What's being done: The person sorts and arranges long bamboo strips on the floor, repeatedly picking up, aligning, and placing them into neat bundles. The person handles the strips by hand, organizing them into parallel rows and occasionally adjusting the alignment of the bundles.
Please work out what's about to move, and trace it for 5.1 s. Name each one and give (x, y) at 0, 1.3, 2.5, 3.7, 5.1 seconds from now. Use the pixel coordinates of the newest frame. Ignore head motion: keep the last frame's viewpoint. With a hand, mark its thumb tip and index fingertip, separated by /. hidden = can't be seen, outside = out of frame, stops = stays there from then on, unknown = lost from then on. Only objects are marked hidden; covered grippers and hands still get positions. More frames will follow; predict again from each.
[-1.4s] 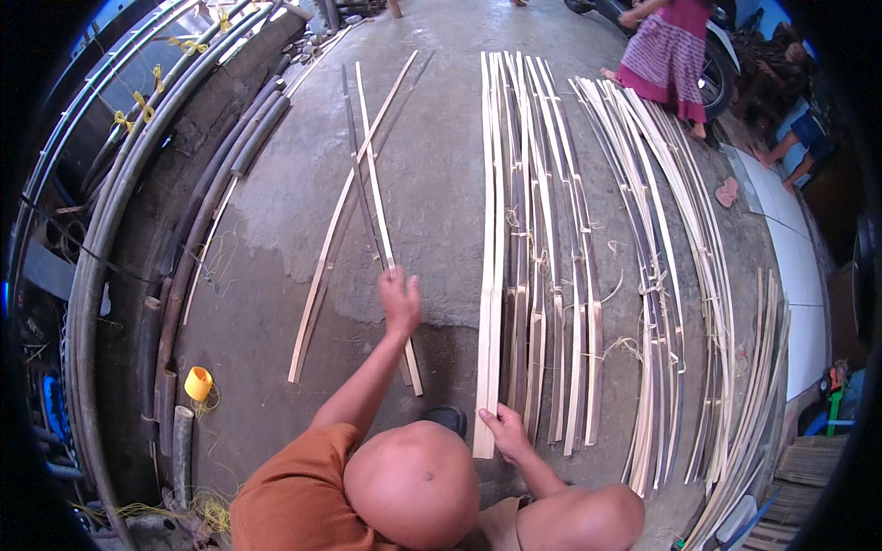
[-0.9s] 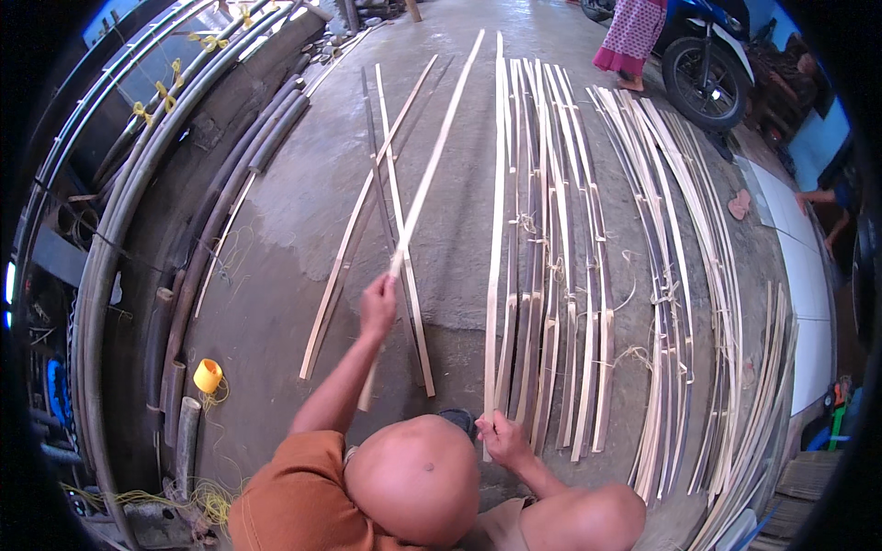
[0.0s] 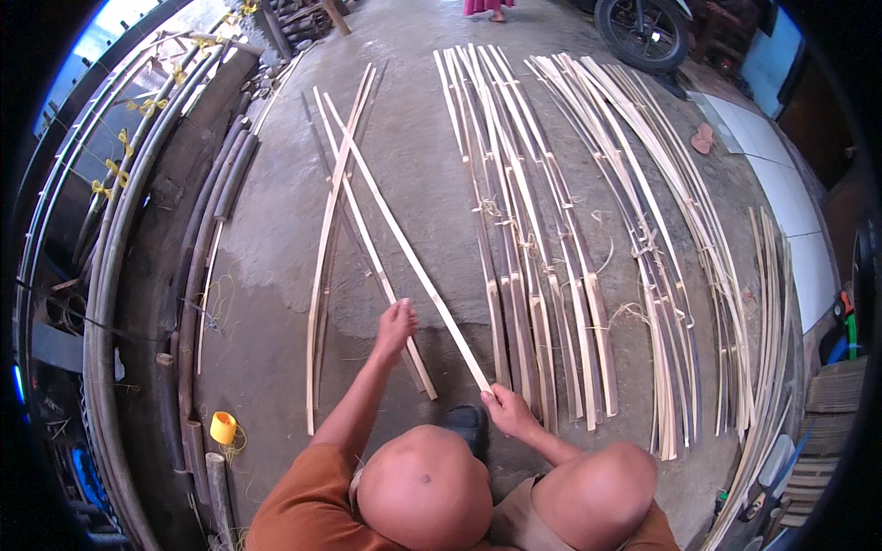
pale bamboo strip: (398, 234) (754, 268) (738, 266) (745, 251) (660, 287)
pale bamboo strip: hidden hidden hidden (739, 253) (643, 276)
left hand: (401, 303)/(405, 305) (636, 431)/(643, 418) (640, 423)/(642, 410) (635, 428)/(641, 414) (631, 346)/(623, 340)
right hand: (482, 393)/(489, 401) (757, 394)/(760, 389) (741, 384)/(748, 380) (765, 374)/(767, 378) (629, 408)/(622, 416)

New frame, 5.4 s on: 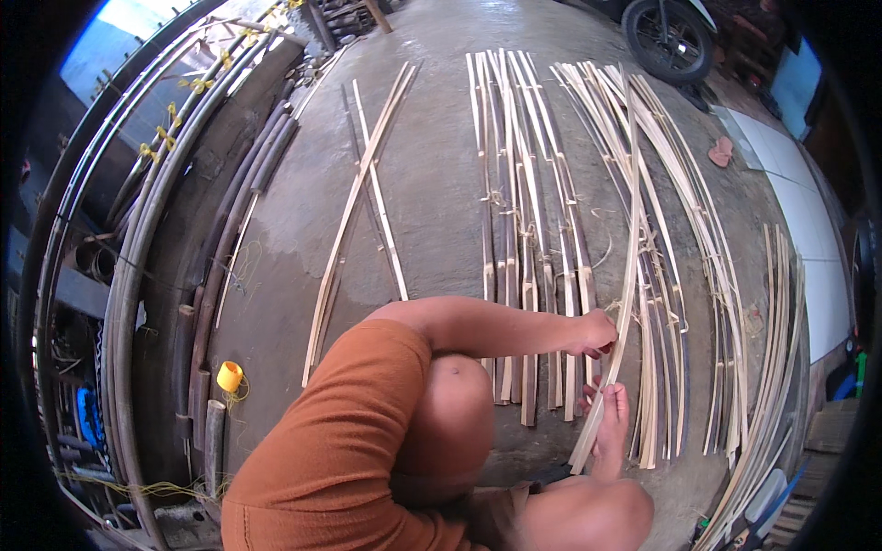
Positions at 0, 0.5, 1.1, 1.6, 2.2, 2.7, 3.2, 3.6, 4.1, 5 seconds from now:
pale bamboo strip: (633, 262) (606, 238) (616, 236) (630, 233) (736, 258) (731, 244) hidden hidden hidden hidden
pale bamboo strip: (628, 269) (595, 238) (456, 189) (382, 216) (386, 225) stops
left hand: (617, 340)/(618, 343) (475, 301)/(478, 310) (439, 277)/(449, 291) (389, 280)/(396, 288) (436, 263)/(434, 259) (503, 308)/(494, 295) (489, 321)/(484, 320) (493, 329)/(497, 328) (484, 320)/(492, 331) (473, 319)/(484, 330)
right hand: (612, 386)/(604, 391) (561, 371)/(560, 377) (581, 372)/(606, 355) (590, 378)/(601, 367) (754, 424)/(765, 408) (644, 389)/(656, 373) (548, 400)/(552, 391) (499, 392)/(500, 380) (499, 391)/(488, 398) (495, 387)/(481, 387)

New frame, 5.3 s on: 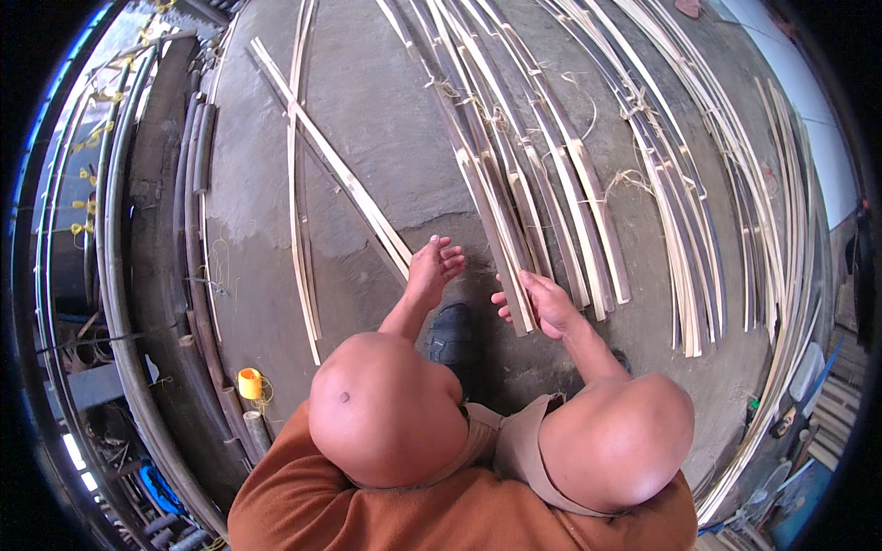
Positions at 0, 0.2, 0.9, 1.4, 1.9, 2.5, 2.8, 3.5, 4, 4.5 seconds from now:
tied bundle of dark and pale bamboo strips: (448, 117) (446, 122) (430, 142) (432, 135) (432, 135) (432, 135) (432, 135) (432, 135) (432, 135) (438, 155)
tied bundle of dark and pale bamboo strips: (499, 138) (499, 138) (499, 138) (499, 138) (499, 138) (499, 138) (499, 138) (499, 138) (499, 138) (513, 162)
left hand: (434, 236)/(450, 240) (429, 234)/(446, 238) (468, 261)/(467, 257) (485, 258)/(462, 231) (520, 280)/(524, 249) (495, 240)/(492, 222) (498, 246)/(497, 234) (478, 231)/(476, 224) (498, 231)/(486, 225) (479, 231)/(472, 225)
right hand: (523, 273)/(500, 280) (522, 274)/(500, 280) (594, 288)/(589, 290) (556, 349)/(565, 334) (611, 408)/(610, 413) (683, 383)/(676, 387) (675, 379)/(659, 385) (616, 438)/(620, 438) (578, 342)/(587, 339) (556, 326)/(565, 310)

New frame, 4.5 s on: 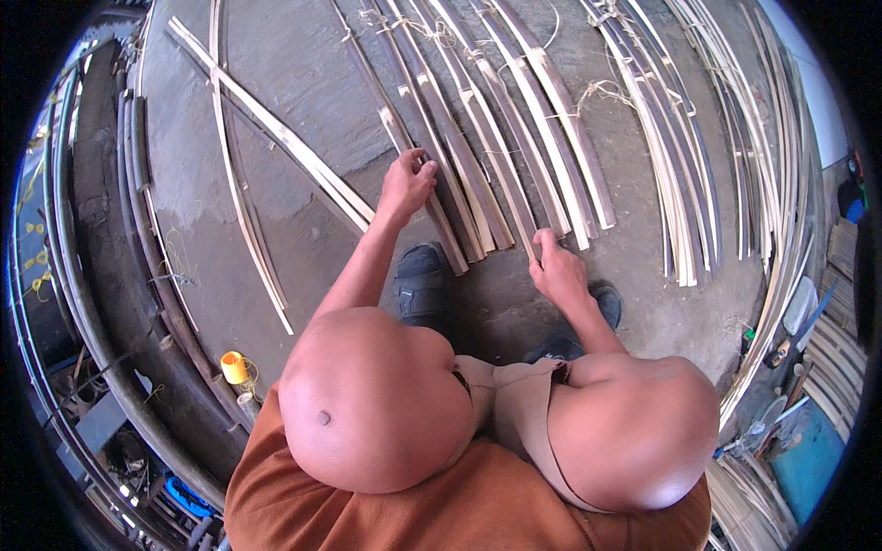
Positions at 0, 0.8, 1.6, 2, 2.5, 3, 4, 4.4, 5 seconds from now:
tied bundle of dark and pale bamboo strips: (373, 85) (347, 74) (390, 73) (398, 74) (369, 91) outside outside outside outside
tied bundle of dark and pale bamboo strips: (462, 80) (456, 77) (450, 65) (450, 65) (450, 65) hidden hidden hidden hidden
left hand: (432, 162)/(423, 156) (392, 163)/(389, 162) (420, 158)/(419, 160) (443, 164)/(440, 166) (405, 134)/(405, 134) (447, 137)/(442, 122) (478, 166)/(471, 136) (486, 172)/(474, 135) (480, 176)/(465, 141)
right hand: (533, 259)/(541, 240) (507, 260)/(514, 254) (596, 206)/(595, 204) (484, 244)/(476, 244) (476, 323)/(482, 320) (399, 16)/(405, 7) (455, 54)/(458, 53) (471, 52)/(471, 55) (447, 55)/(451, 63)

